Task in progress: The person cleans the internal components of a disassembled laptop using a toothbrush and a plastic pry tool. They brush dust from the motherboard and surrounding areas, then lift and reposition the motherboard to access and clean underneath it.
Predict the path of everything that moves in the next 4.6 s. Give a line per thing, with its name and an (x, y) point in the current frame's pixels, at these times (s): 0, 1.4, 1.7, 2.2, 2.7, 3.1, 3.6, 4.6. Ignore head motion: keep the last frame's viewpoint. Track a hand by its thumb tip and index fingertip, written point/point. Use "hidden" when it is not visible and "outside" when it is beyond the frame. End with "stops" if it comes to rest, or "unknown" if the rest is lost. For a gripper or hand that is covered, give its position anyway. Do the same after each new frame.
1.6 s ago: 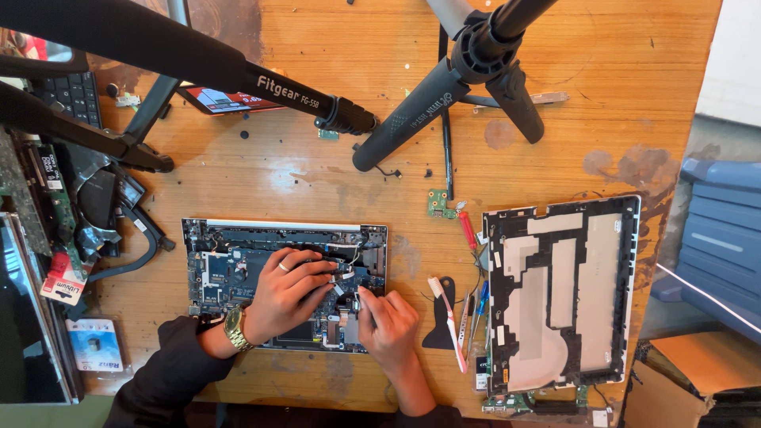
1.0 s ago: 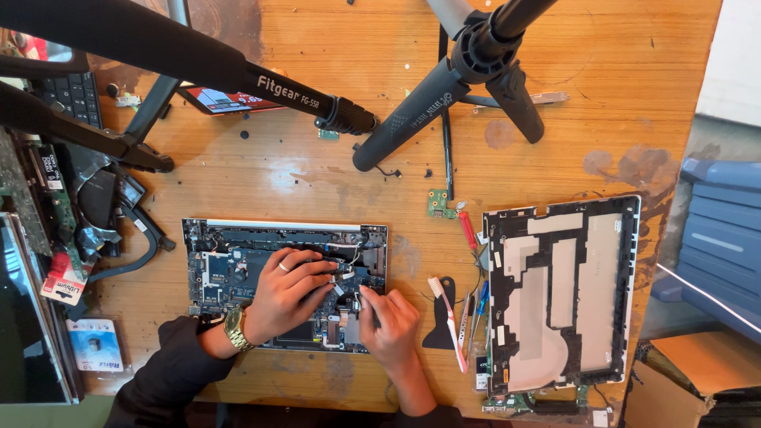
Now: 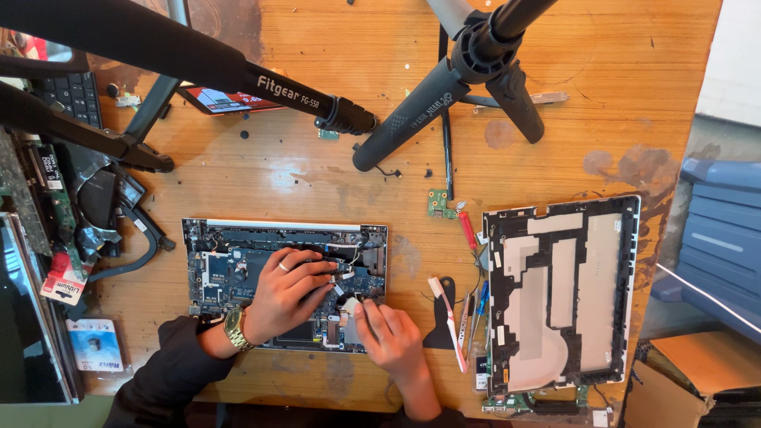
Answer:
pink and white toothbrush: (449, 321) (449, 321) (449, 321) (448, 320) (385, 331) (385, 330) (386, 339) (399, 342)
small translucent plastic pry card: (352, 306) (360, 304) (401, 309) (409, 311) stops
left hand: (331, 285)/(327, 279) (330, 286)/(327, 280) (330, 286)/(327, 280) (335, 302)/(336, 288) (334, 295)/(340, 278) (334, 294)/(338, 277) (333, 294)/(338, 277) (285, 309)/(283, 287)
right hand: (364, 314)/(361, 304) (366, 309)/(357, 296) (398, 314)/(402, 302) (430, 311)/(448, 307) (388, 332)/(386, 317) (373, 331)/(376, 318) (379, 335)/(380, 327) (402, 342)/(403, 330)

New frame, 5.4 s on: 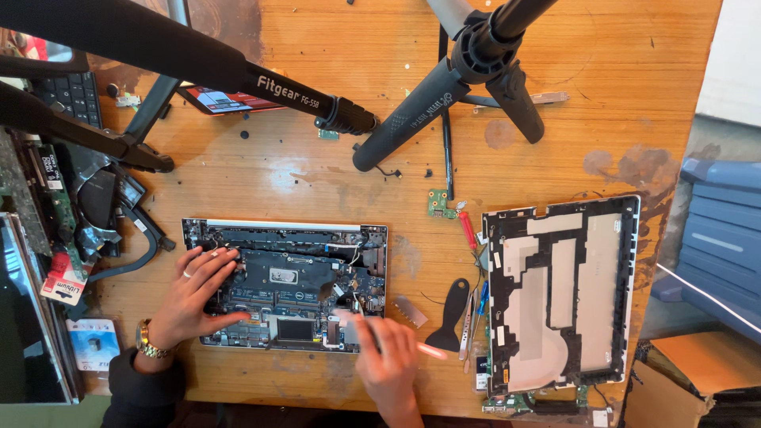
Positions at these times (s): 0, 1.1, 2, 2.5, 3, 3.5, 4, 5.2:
pink and white toothbrush: (394, 335) (327, 333) (339, 354) (327, 339) (343, 338) (340, 344) (319, 339) (306, 336)
left hand: (248, 317)/(234, 262) (196, 269)/(191, 254) stops
right hand: (363, 334)/(355, 317) (295, 340)/(295, 321) (303, 349)/(308, 336) (299, 348)/(300, 330) (309, 342)/(309, 325) (309, 346)/(311, 328) (293, 347)/(290, 326) (279, 343)/(280, 326)

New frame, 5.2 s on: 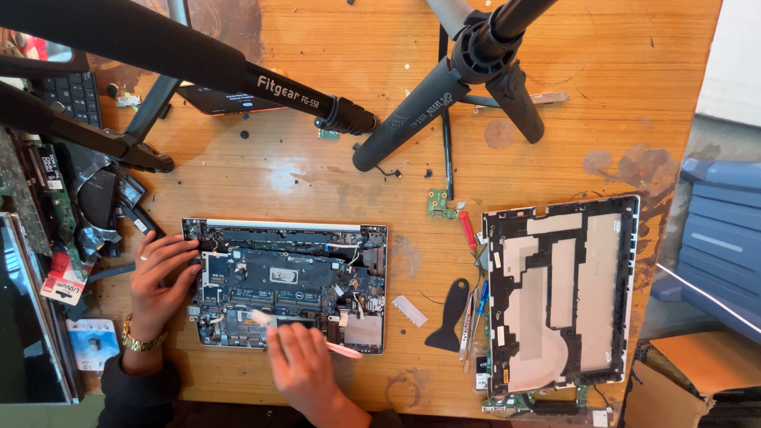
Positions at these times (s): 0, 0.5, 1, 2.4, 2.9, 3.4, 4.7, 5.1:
pink and white toothbrush: (306, 335) (352, 337) (331, 339) (323, 169) (321, 261) (321, 324) (258, 285) (229, 281)
left hand: (198, 266)/(196, 254) (261, 318)/(263, 311) (256, 313)/(259, 307) (248, 305)/(251, 294) (263, 319)/(257, 295) (227, 317)/(216, 266) (206, 322)/(192, 251) (198, 314)/(190, 250)
right hand: (279, 343)/(280, 325) (323, 336)/(321, 328) (299, 344)/(297, 330) (286, 158)/(283, 108) (292, 261)/(287, 226) (290, 329)/(291, 316) (228, 300)/(229, 292) (203, 302)/(205, 293)

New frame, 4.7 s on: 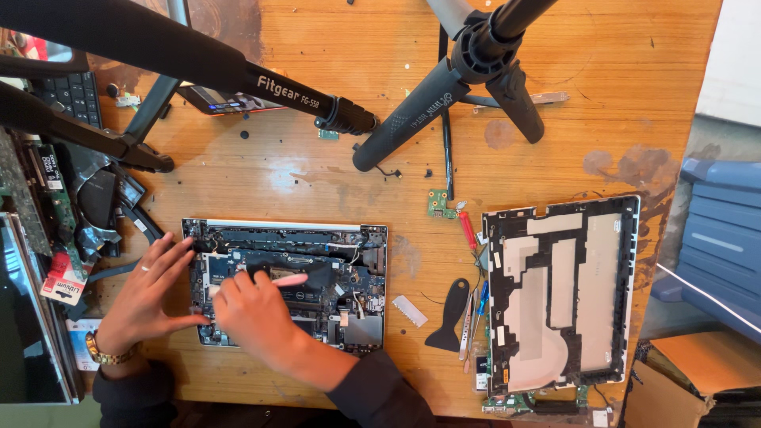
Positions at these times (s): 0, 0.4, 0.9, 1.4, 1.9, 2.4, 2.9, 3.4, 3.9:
pink and white toothbrush: (258, 285) (229, 281) (254, 291) (261, 280) (271, 288) (269, 292) (264, 294) (323, 175) (323, 173)
right hand: (227, 300)/(229, 292) (203, 302)/(205, 293) (224, 310)/(229, 302) (228, 287)/(232, 281) (233, 290)/(237, 283) (232, 307)/(236, 296) (229, 304)/(234, 294) (248, 181)/(281, 109) (248, 175)/(285, 104)

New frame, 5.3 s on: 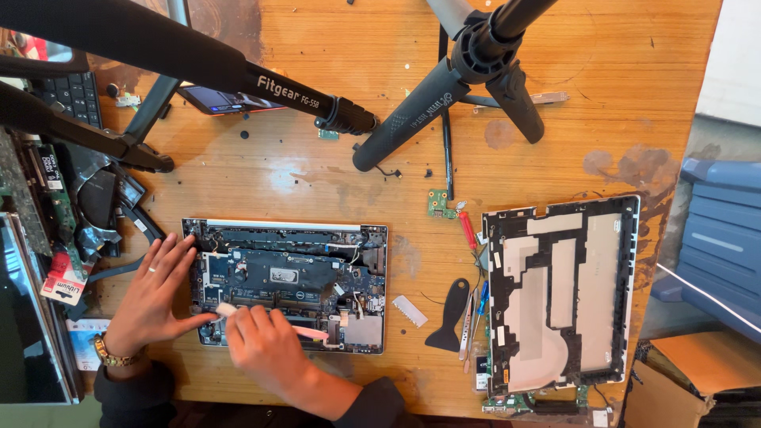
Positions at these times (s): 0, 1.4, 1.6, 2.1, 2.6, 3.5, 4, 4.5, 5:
pink and white toothbrush: (274, 323) (252, 314) (263, 309) (261, 317) (235, 320) (387, 340) (430, 318) stops
left hand: (215, 319)/(193, 247) (208, 315)/(193, 248) (204, 310)/(192, 248) (202, 305)/(193, 250) (196, 295)/(192, 253) (186, 283)/(182, 254) (162, 305)/(157, 303) (185, 311)/(188, 305) (182, 310)/(188, 305)
right hand: (242, 330)/(242, 315) (217, 324)/(219, 314) (224, 327)/(225, 315) (226, 340)/(226, 328) (205, 343)/(207, 330) (357, 322)/(363, 313) (391, 316)/(399, 301) (364, 307)/(371, 294) (365, 305)/(373, 293)

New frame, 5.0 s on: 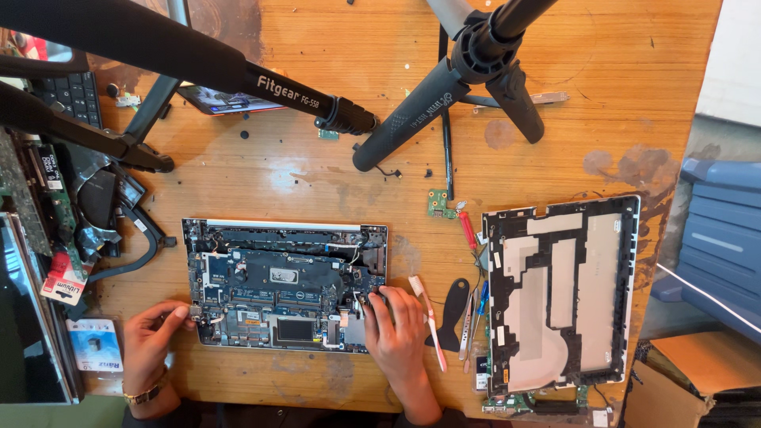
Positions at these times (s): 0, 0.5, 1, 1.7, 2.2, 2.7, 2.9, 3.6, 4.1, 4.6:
blue laptop motherboard: (285, 281) (285, 279) (286, 280) (286, 282) (286, 284) (272, 292) (262, 296) (260, 305) (264, 309) (279, 281)
left hand: (182, 311)/(189, 306) (199, 324)/(187, 306) (197, 324)/(189, 308) (193, 326)/(189, 314) (201, 326)/(185, 310) (167, 345)/(152, 326) (159, 347)/(145, 315) (156, 282)/(176, 279) (171, 281)/(180, 258) (186, 259)/(174, 232)
right hand: (365, 306)/(373, 294) (365, 307)/(372, 295) (362, 309)/(372, 294) (366, 314)/(374, 296) (346, 321)/(365, 294) (336, 314)/(329, 300) (324, 305)/(319, 297) (403, 315)/(397, 272) (392, 338)/(342, 318) (367, 293)/(376, 271)

